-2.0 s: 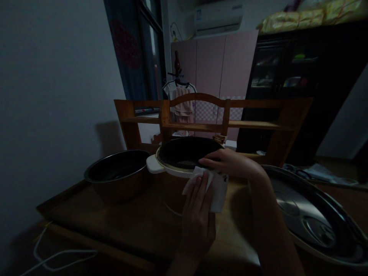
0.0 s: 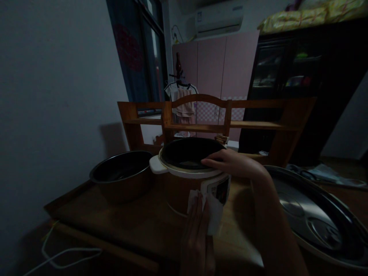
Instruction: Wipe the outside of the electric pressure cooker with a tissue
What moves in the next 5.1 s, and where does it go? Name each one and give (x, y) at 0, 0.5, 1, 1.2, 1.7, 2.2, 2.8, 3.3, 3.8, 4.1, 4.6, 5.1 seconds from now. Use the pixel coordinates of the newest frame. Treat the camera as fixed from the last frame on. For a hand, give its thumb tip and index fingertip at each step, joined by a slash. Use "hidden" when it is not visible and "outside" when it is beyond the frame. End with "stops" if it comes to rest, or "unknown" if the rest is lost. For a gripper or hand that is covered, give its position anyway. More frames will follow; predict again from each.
white tissue: (207, 210) (208, 218) (182, 192) (185, 196) (196, 209) (199, 218) (164, 198) (181, 214) (184, 211) (181, 186) (190, 189) (191, 186)
left hand: (205, 230)/(207, 205) (206, 240)/(206, 215) (185, 212)/(182, 191) (188, 214)/(186, 192) (196, 231)/(197, 206) (197, 243)/(201, 221) (169, 232)/(171, 213) (188, 252)/(189, 230) (196, 246)/(196, 227) (189, 207)/(185, 186) (193, 209)/(190, 187) (192, 206)/(195, 183)

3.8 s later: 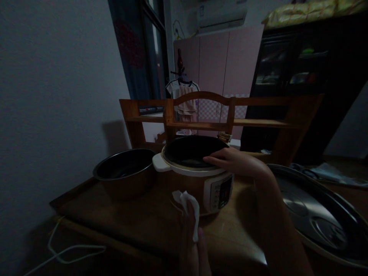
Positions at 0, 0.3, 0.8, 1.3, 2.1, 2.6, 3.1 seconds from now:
white tissue: (189, 209) (185, 184) (194, 187) (195, 184) (171, 192) (168, 197) hidden
left hand: (201, 243)/(201, 225) (193, 205)/(189, 184) (197, 207)/(194, 185) (197, 203)/(200, 181) (176, 207)/(172, 189) (174, 208)/(172, 195) unknown

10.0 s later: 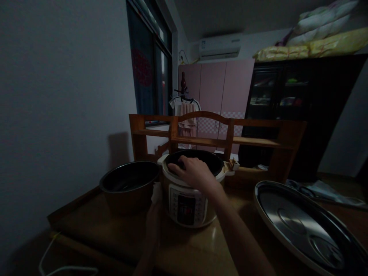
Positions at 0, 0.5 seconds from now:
white tissue: (156, 192) (174, 195)
left hand: (158, 197)/(161, 190) (183, 213)/(179, 195)
right hand: (172, 166)/(182, 167) (207, 166)/(211, 173)

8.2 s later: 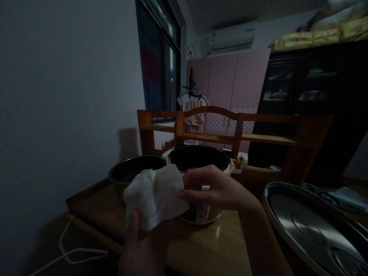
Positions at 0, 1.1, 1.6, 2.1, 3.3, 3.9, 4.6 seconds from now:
white tissue: (155, 195) (126, 229) (155, 216) (157, 199) (195, 165) (189, 174) (186, 185)
left hand: (133, 216)/(147, 192) (146, 196)/(157, 179) (151, 187)/(163, 172) (153, 197)/(154, 180) (159, 232)/(159, 179) (171, 191)/(179, 177) (180, 194)/(174, 181)
right hand: (182, 201)/(183, 199) (189, 181)/(187, 196) (164, 221)/(170, 219) (172, 202)/(178, 199) (209, 162)/(210, 162) (203, 167)/(204, 168) (203, 164)/(199, 170)

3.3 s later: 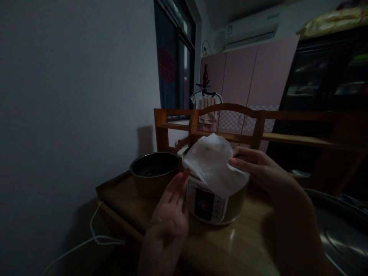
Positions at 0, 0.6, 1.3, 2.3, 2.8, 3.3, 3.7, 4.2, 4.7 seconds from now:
white tissue: (214, 164) (208, 172) (205, 183) (211, 211) (237, 268) outside outside outside outside
left hand: (180, 227)/(179, 175) (191, 188)/(196, 175) (199, 192)/(191, 178) (184, 209)/(194, 207) (210, 243)/(208, 244) (231, 238)/(231, 242) (247, 238)/(241, 240) outside/(284, 271) (275, 259)/(275, 246)
right hand: (230, 161)/(230, 162) (224, 166)/(224, 167) (224, 163)/(218, 169) (222, 188)/(221, 189) outside outside outside outside outside

